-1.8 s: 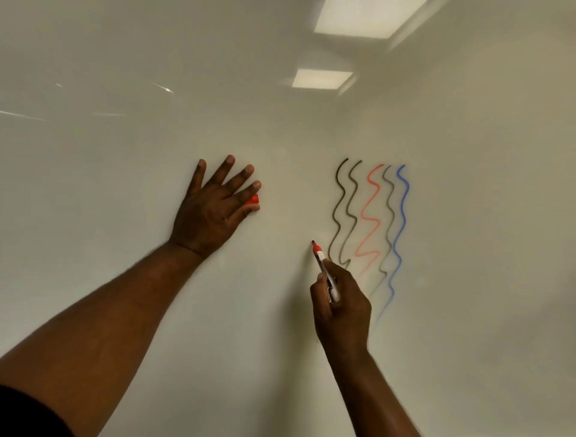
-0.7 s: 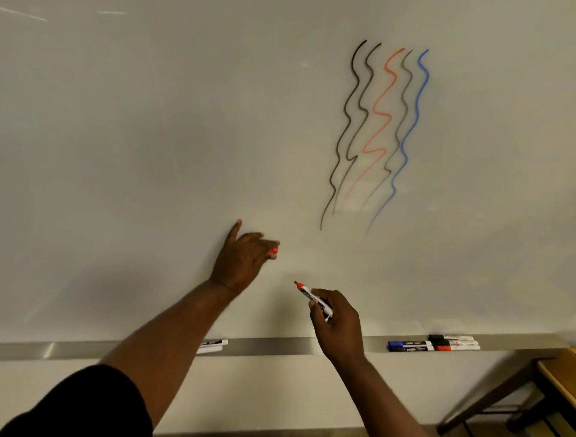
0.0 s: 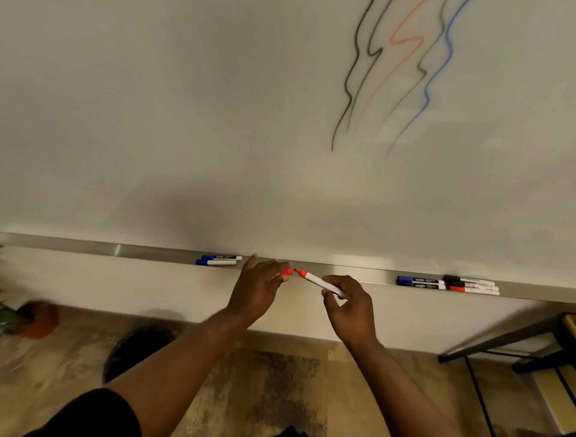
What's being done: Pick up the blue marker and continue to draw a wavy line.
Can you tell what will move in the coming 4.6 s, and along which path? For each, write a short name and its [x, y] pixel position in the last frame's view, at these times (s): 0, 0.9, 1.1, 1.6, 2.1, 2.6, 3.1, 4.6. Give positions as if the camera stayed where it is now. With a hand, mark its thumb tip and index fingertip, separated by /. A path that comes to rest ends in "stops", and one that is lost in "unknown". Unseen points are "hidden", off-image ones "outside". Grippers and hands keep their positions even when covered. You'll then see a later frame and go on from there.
red whiteboard marker: [320, 283] [321, 326] [308, 331] [252, 351] [144, 330] [73, 317] hidden hidden
red marker cap: [286, 271] [284, 325] [284, 334] [234, 357] [129, 333] [60, 322] hidden hidden
left hand: [284, 278]/[289, 264] [283, 329]/[286, 319] [282, 338]/[284, 328] [234, 361]/[233, 350] [118, 336]/[122, 332] [50, 326]/[59, 322] [36, 315]/[47, 300] [197, 261]/[198, 255]
right hand: [325, 293]/[325, 281] [323, 332]/[319, 325] [317, 336]/[311, 328] [270, 352]/[263, 344] [160, 328]/[152, 327] [90, 318]/[86, 309] [83, 314]/[99, 291] [227, 267]/[230, 255]

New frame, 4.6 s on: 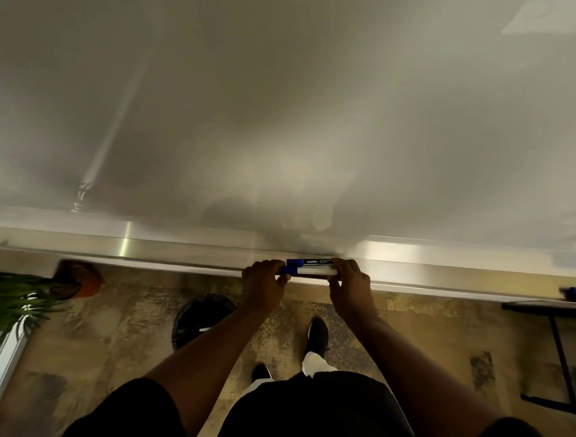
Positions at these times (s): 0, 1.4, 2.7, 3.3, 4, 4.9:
blue marker with white barrel: [309, 270] [355, 369] outside hidden hidden outside
blue marker cap: [288, 269] [339, 363] outside hidden hidden hidden
left hand: [287, 273]/[283, 260] [345, 380]/[343, 359] outside unknown
right hand: [330, 281]/[331, 261] [349, 387]/[354, 364] outside unknown

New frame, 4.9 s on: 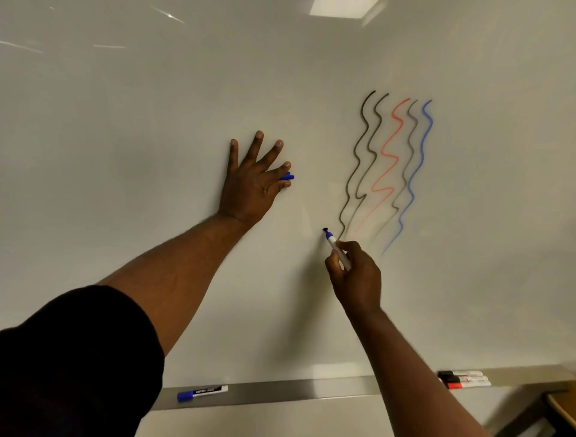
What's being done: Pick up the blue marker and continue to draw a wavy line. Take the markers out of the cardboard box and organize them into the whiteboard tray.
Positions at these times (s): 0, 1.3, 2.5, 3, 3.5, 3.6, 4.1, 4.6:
blue marker with white barrel: [337, 249] [283, 400] outside outside outside outside hidden hidden
blue marker cap: [287, 177] [260, 400] outside outside hidden hidden hidden hidden
left hand: [286, 181]/[286, 164] [264, 406]/[262, 393] outside outside outside outside outside/[72, 434] [162, 407]/[165, 396]
right hand: [332, 256]/[335, 252] [301, 403]/[296, 393] outside outside outside outside outside/[98, 425] [188, 403]/[183, 393]

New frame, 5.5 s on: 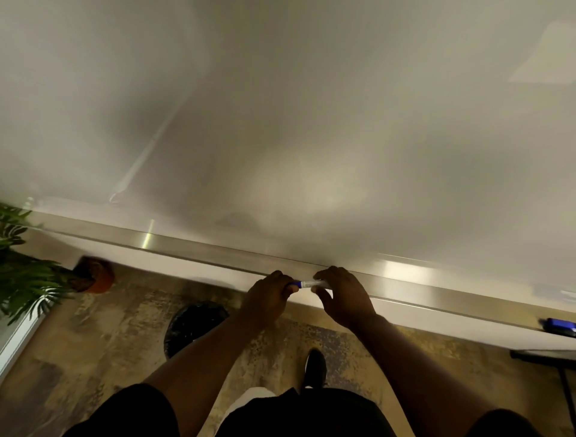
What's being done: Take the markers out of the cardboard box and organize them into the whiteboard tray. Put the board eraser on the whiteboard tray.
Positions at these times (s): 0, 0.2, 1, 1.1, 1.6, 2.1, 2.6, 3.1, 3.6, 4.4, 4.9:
blue marker with black label: [309, 284] [313, 300] [397, 375] [415, 379] [443, 383] [496, 305] hidden hidden hidden outside outside
blue marker cap: [294, 284] [299, 303] [387, 391] [406, 394] [425, 399] [432, 286] hidden hidden hidden outside outside
left hand: [295, 284]/[293, 283] [304, 307]/[303, 302] [401, 411]/[395, 392] [423, 416]/[416, 399] [445, 416]/[436, 401] [459, 299]/[450, 282] unknown
right hand: [314, 290]/[315, 281] [309, 308]/[312, 299] [412, 410]/[411, 398] [437, 417]/[434, 405] [455, 413]/[464, 412] [554, 353]/[559, 335] unknown

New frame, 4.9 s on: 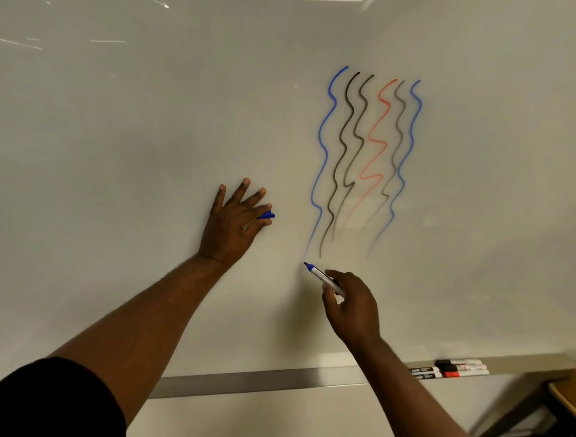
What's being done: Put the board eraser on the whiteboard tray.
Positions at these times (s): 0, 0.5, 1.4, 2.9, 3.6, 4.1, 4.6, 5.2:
blue marker with black label: [325, 279] [328, 286] [319, 321] [415, 359] [411, 367] [414, 365] stops
blue marker cap: [266, 215] [289, 278] [303, 321] [401, 361] stops
left hand: [267, 223]/[268, 208] [292, 286]/[289, 271] [301, 325]/[301, 319] [407, 352]/[403, 354] [396, 345]/[402, 362] [399, 349]/[401, 363] [410, 353]/[402, 360] [453, 390]/[425, 363]
right hand: [328, 288]/[326, 273] [343, 297]/[339, 283] [340, 333]/[330, 319] [449, 348]/[442, 339] [447, 349]/[435, 349] [444, 347]/[437, 345] [449, 347]/[442, 347] [465, 386]/[465, 364]

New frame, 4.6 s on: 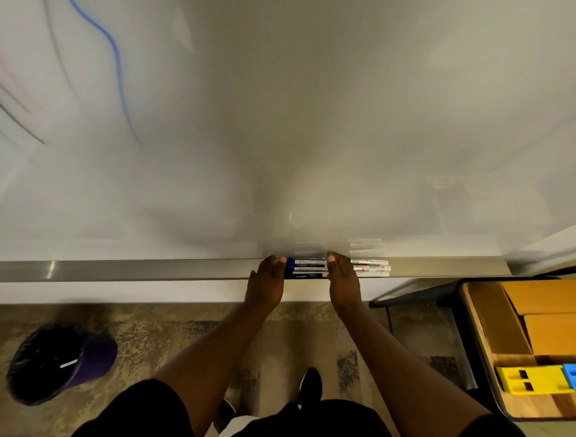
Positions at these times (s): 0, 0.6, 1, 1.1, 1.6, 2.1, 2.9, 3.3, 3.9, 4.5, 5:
orange cardboard box: [527, 318] [527, 318] [527, 318] [527, 318] [527, 318] [527, 318] [537, 314] [541, 317] [528, 319] [526, 319] [532, 321]
left hand: [281, 259]/[281, 261] [302, 310]/[294, 272] [320, 336]/[325, 291] [336, 343]/[344, 297] [474, 351]/[475, 308] [531, 324]/[547, 299] [536, 325]/[558, 294] [545, 327]/[555, 287] [535, 268]/[542, 251] [530, 292]/[533, 268] [554, 332]/[574, 319]
right hand: [331, 257]/[323, 255] [320, 306]/[342, 277] [350, 333]/[385, 311] [371, 345]/[409, 326] [498, 361]/[536, 354] [547, 335]/[575, 329] [547, 304]/outside outside [554, 369]/outside [557, 370]/outside outside

